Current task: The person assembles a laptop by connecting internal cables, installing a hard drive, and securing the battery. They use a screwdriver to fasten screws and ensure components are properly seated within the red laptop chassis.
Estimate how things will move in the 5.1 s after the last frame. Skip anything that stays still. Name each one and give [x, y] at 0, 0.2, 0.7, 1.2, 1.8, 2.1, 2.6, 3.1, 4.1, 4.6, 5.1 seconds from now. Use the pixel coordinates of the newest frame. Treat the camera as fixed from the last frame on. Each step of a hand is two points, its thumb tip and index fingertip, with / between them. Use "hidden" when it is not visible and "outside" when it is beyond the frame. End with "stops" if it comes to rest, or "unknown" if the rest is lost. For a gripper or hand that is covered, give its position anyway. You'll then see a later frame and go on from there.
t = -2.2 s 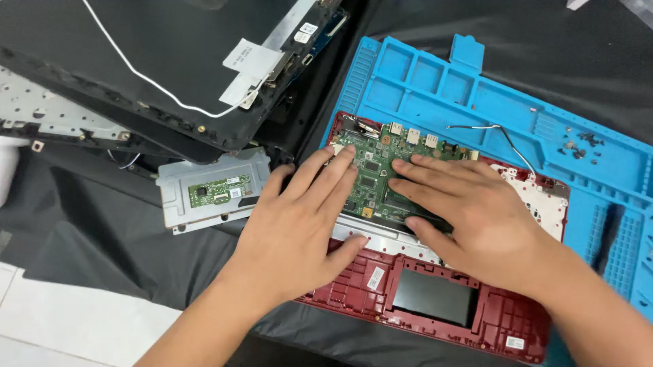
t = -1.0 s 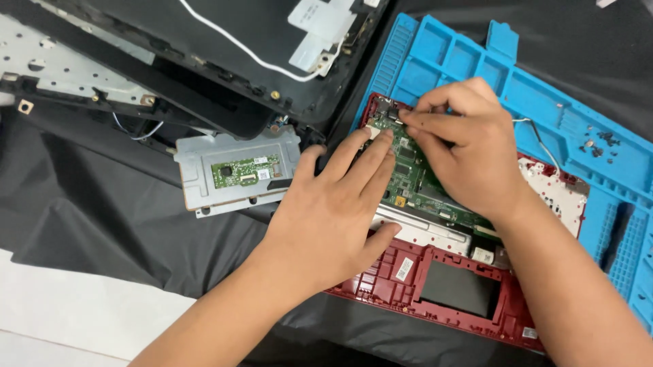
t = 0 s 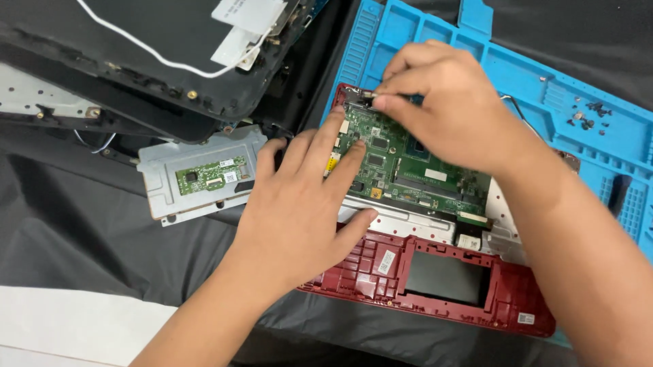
small black cable connector: [369, 100] [375, 85] [371, 90] [371, 91] [370, 103] [368, 105] [360, 101] [373, 85] [356, 105] stops
right hand: [377, 105]/[378, 95] [385, 91]/[385, 88] [381, 97]/[383, 92] [384, 96]/[383, 94] [384, 113]/[371, 97] [378, 111]/[372, 94] [371, 108]/[371, 92] [385, 88]/[385, 80] [372, 118]/[371, 110] [372, 117]/[379, 115] [383, 124]/[366, 114]

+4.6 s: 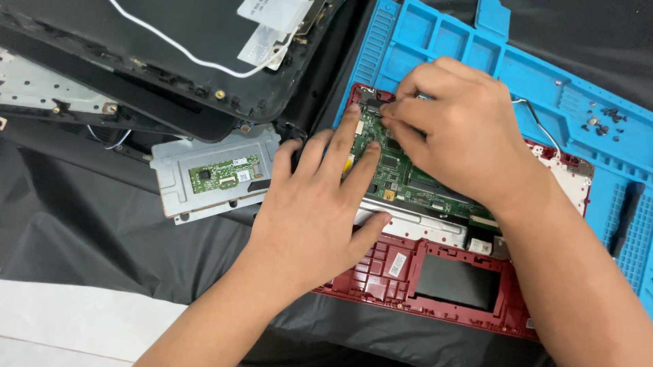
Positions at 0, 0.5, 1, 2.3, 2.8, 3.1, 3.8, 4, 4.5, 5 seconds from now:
small black cable connector: [374, 105] [372, 105] [374, 108] [390, 107] [388, 111] [391, 108] [388, 108] [389, 108] [386, 109] [384, 112]
left hand: [382, 220]/[369, 146] [380, 220]/[365, 148] [381, 221]/[373, 151] [393, 120]/[403, 105] [389, 119]/[405, 112] [388, 124]/[407, 111] [391, 134]/[401, 112] [390, 133]/[401, 111] [391, 152]/[395, 98] [381, 137]/[392, 100]
right hand: [389, 119]/[397, 118] [400, 126]/[384, 116] [409, 131]/[388, 120] [427, 111]/[418, 98] [423, 114]/[413, 102] [424, 117]/[417, 109] [433, 117]/[414, 106] [429, 116]/[416, 106] [427, 119]/[413, 102] [429, 128]/[415, 110]

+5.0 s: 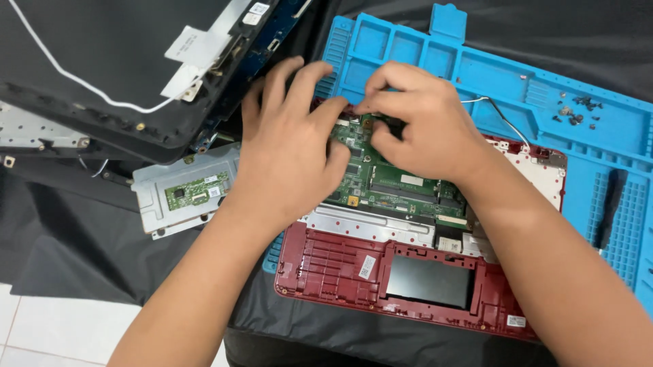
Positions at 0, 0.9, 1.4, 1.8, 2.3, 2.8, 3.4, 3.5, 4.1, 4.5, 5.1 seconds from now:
red laptop chassis with motherboard: [425, 215] [421, 210] [422, 205] [411, 207] [408, 213] [402, 214] [397, 214] [396, 215] [395, 206] stops
left hand: [334, 141]/[337, 107] [316, 123]/[325, 121] [335, 131]/[333, 125] [410, 249]/[414, 208] [415, 252]/[419, 206] [416, 247]/[426, 208] [413, 229]/[419, 209] [411, 230]/[416, 211] [408, 231]/[415, 213] [410, 238]/[421, 214] [284, 201]/[309, 197]
right hand: [381, 126]/[363, 112] [404, 178]/[390, 150] [517, 197]/[541, 162] [511, 202]/[533, 164] [582, 188]/[610, 182] [580, 190]/[607, 169] [583, 190]/[598, 171] [587, 193]/[601, 164] [590, 186]/[602, 168] [579, 194]/[598, 178] outside

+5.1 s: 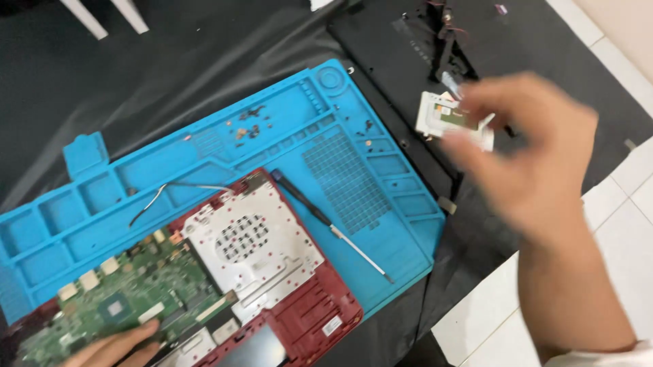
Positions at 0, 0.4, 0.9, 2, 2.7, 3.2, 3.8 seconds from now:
silver touchpad module with green board: [453, 120] [453, 120] [453, 120] [438, 212] outside outside outside
left hand: [133, 364]/[155, 335] [111, 331]/[116, 313] [85, 311]/[92, 290] outside outside outside outside
right hand: [448, 130]/[466, 103] [485, 87]/[527, 30] [488, 91]/[514, 48] [460, 233]/[462, 211] outside outside outside

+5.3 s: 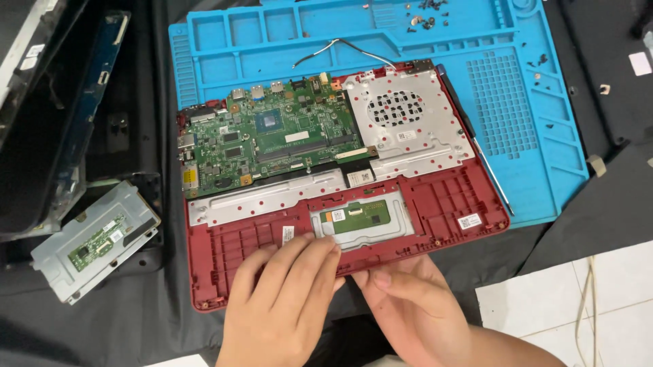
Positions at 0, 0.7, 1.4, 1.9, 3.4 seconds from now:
red laptop chassis with motherboard: [335, 175] [334, 177] [332, 179] [331, 174] [322, 184]
silver touchpad module with green board: [361, 219] [359, 218] [359, 228] [357, 225] [354, 232]
left hand: [337, 279]/[330, 247] [335, 275]/[327, 251] [308, 266]/[312, 243] [306, 264]/[308, 240] [279, 334]/[309, 252]
right hand: [382, 275]/[365, 225] [389, 262]/[372, 217] [377, 263]/[361, 222] [376, 261]/[361, 213] [457, 320]/[404, 277]

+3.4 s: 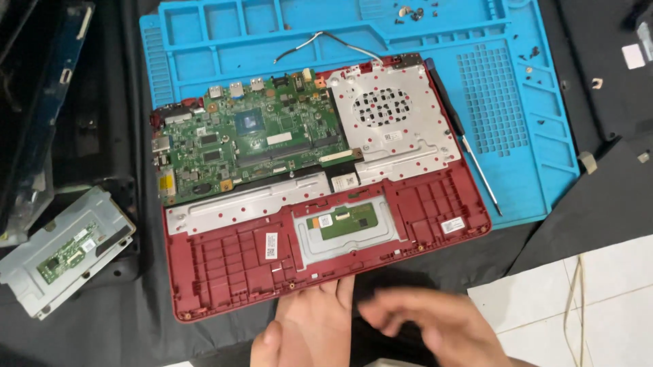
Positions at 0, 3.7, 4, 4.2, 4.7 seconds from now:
red laptop chassis with motherboard: [314, 178] hidden [284, 215] [289, 207] [300, 185]
silver touchpad module with green board: [346, 227] hidden [306, 267] [313, 257] [325, 239]
black-handled screwdriver: [462, 137] [596, 15] [593, 12] [587, 5] [449, 148]
right hand: [445, 316]/[393, 273] outside outside outside [483, 122]/[493, 107]

